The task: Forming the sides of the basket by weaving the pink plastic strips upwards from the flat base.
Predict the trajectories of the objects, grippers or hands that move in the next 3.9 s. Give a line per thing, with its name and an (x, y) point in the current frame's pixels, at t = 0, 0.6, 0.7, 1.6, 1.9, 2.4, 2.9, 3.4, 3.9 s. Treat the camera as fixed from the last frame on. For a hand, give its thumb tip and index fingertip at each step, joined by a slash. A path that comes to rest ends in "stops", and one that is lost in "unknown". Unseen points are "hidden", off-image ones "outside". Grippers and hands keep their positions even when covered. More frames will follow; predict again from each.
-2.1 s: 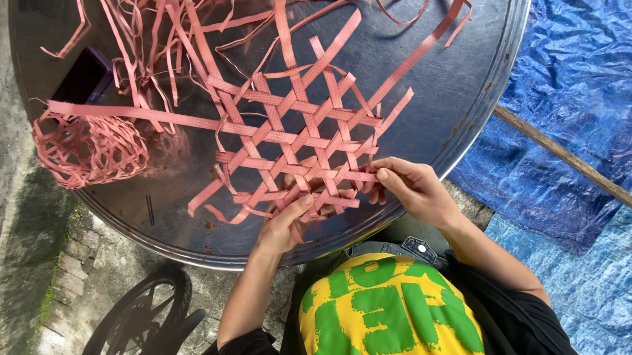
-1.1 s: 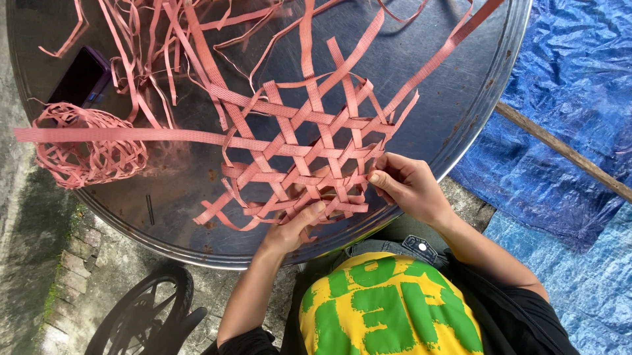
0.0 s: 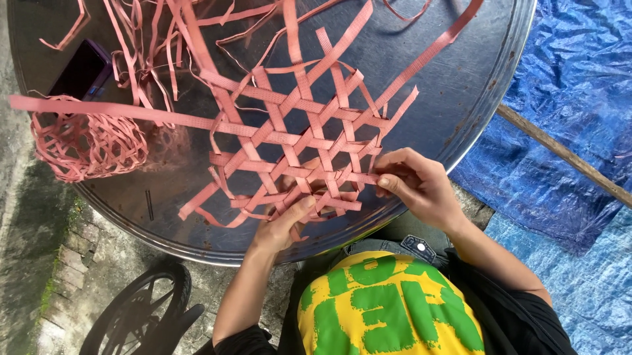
pink hexagonal woven basket base: (296, 141) (300, 145) (305, 148) (301, 142) (307, 143) (310, 138) (301, 137) (302, 142) (297, 147)
left hand: (310, 201)/(306, 165) (318, 201)/(314, 175) (320, 198)/(318, 176) (322, 204)/(316, 170) (320, 197)/(321, 169) (323, 194)/(323, 165) (328, 194)/(322, 157) (321, 197)/(321, 177) (277, 216)/(279, 179)
right hand: (379, 178)/(374, 168) (372, 182)/(377, 186) (371, 179)/(377, 183) (378, 180)/(368, 178) (370, 180)/(371, 180) (373, 190)/(372, 182) (376, 181)/(373, 185) (370, 178)/(374, 184) (400, 152)/(397, 146)

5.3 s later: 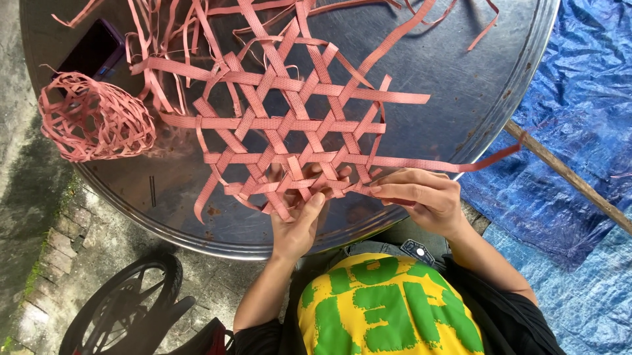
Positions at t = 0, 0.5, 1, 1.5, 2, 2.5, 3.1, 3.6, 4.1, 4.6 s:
pink hexagonal woven basket base: (289, 125) (287, 132) (294, 138) (284, 134) (270, 141) (261, 148) (257, 161) (268, 159) (273, 150) (276, 144)
left hand: (325, 192)/(301, 155) (333, 199)/(305, 167) (337, 197)/(313, 163) (327, 200)/(286, 173) (334, 210)/(299, 168) (334, 206)/(305, 183) (323, 202)/(304, 180) (346, 195)/(334, 179) (332, 199)/(316, 178) (333, 203)/(310, 170)
right hand: (391, 190)/(375, 194) (384, 193)/(371, 192) (370, 186)/(370, 190) (369, 188)/(363, 190) (377, 194)/(364, 198) (374, 194)/(358, 201) (360, 207)/(357, 204) (348, 202)/(351, 200) (350, 199)/(352, 194) (344, 204)/(339, 203)

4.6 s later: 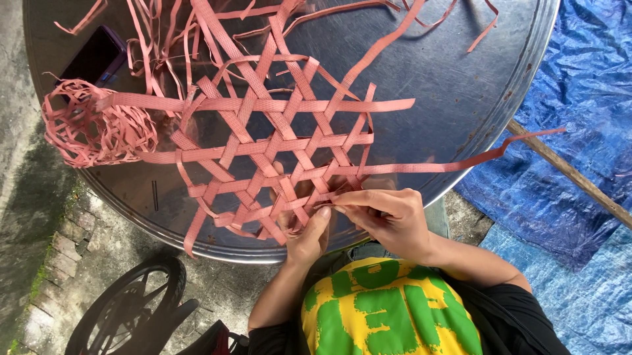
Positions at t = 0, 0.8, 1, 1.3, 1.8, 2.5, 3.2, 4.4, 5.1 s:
pink hexagonal woven basket base: (274, 146) (285, 142) (288, 144) (293, 134) (297, 137) (305, 132) (313, 124) (287, 130) (304, 115)
left hand: (332, 204)/(308, 172) (316, 208)/(289, 176) (308, 203)/(287, 179) (313, 203)/(295, 179) (314, 204)/(304, 180) (317, 203)/(302, 178) (326, 190)/(305, 170) (315, 191)/(291, 173) (331, 187)/(312, 154)
right hand: (342, 205)/(337, 204) (358, 193)/(352, 190) (355, 197)/(352, 195) (347, 197)/(349, 199) (349, 194)/(357, 201) (348, 187)/(351, 191) (349, 190)/(352, 188) (353, 197)/(346, 200) (351, 186)/(354, 192)

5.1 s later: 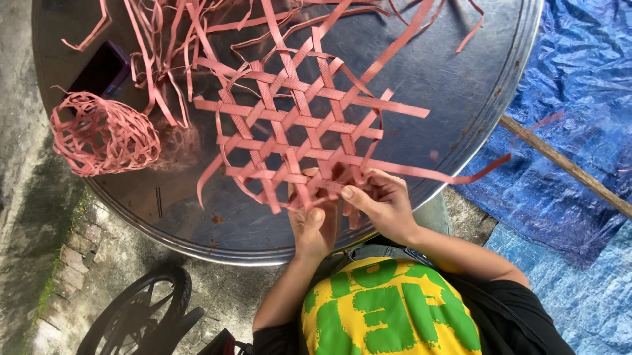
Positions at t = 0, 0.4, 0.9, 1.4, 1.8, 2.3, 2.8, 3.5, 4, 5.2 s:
pink hexagonal woven basket base: (296, 123) (262, 130) (245, 117) (259, 119) (264, 114) (252, 112) (245, 115) (247, 119) (243, 115) (232, 126)
left hand: (324, 193)/(305, 160) (293, 173)/(273, 160) (284, 178)/(264, 160) (299, 180)/(277, 158) (294, 173)/(278, 158) (286, 174)/(267, 158) (285, 172)/(260, 156) (290, 172)/(255, 152) (278, 175)/(260, 148) (287, 196)/(258, 162)
right hand: (343, 191)/(347, 196) (349, 211)/(353, 164) (417, 232)/(391, 219) (326, 173)/(324, 163) (320, 178)/(324, 166) (361, 143)/(342, 152) (319, 188)/(324, 176) (319, 184)/(323, 175) (347, 188)/(344, 181) (307, 198)/(309, 202)

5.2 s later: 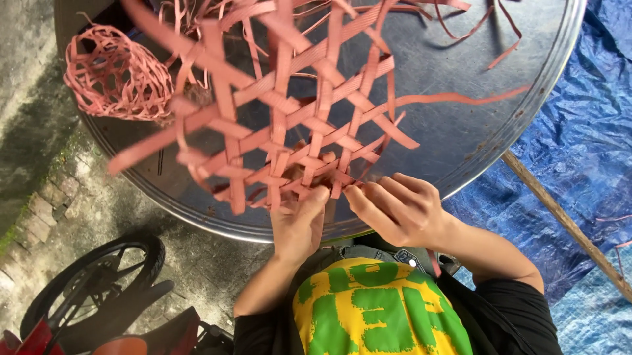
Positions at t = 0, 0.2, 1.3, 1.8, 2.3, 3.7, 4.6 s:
pink hexagonal woven basket base: (288, 106) (289, 104) (257, 84) (291, 92) stops
left hand: (324, 187)/(299, 148) (339, 189)/(311, 151) (307, 163)/(258, 134) (325, 171)/(281, 137) (324, 169)/(290, 139) (327, 175)/(292, 150) (330, 176)/(282, 141)
right hand: (354, 193)/(353, 197) (357, 191)/(348, 193) (398, 237)/(389, 229) (361, 188)/(354, 186) (349, 176)/(333, 171) (361, 175)/(350, 165) (357, 195)/(341, 177)

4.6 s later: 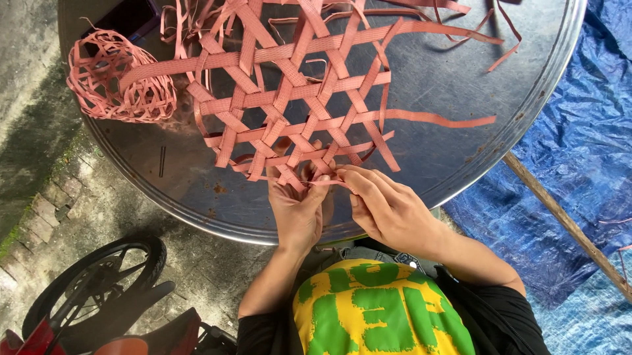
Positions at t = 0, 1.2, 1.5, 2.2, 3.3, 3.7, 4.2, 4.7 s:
pink hexagonal woven basket base: (293, 94) (313, 101) (321, 104) (323, 104) (323, 101) (323, 99) (328, 99) (342, 103)
left hand: (329, 175)/(281, 141) (342, 182)/(319, 156) (345, 181)/(323, 152) (337, 180)/(314, 148) (312, 163)/(315, 181) (317, 159)/(324, 176) (319, 162)/(327, 161) (334, 175)/(333, 164)
right hand: (354, 194)/(338, 176) (352, 178)/(351, 201) (352, 171)/(353, 200) (352, 166)/(352, 192) (349, 170)/(351, 193) (349, 167)/(349, 191) (353, 177)/(360, 189) (362, 178)/(362, 189)

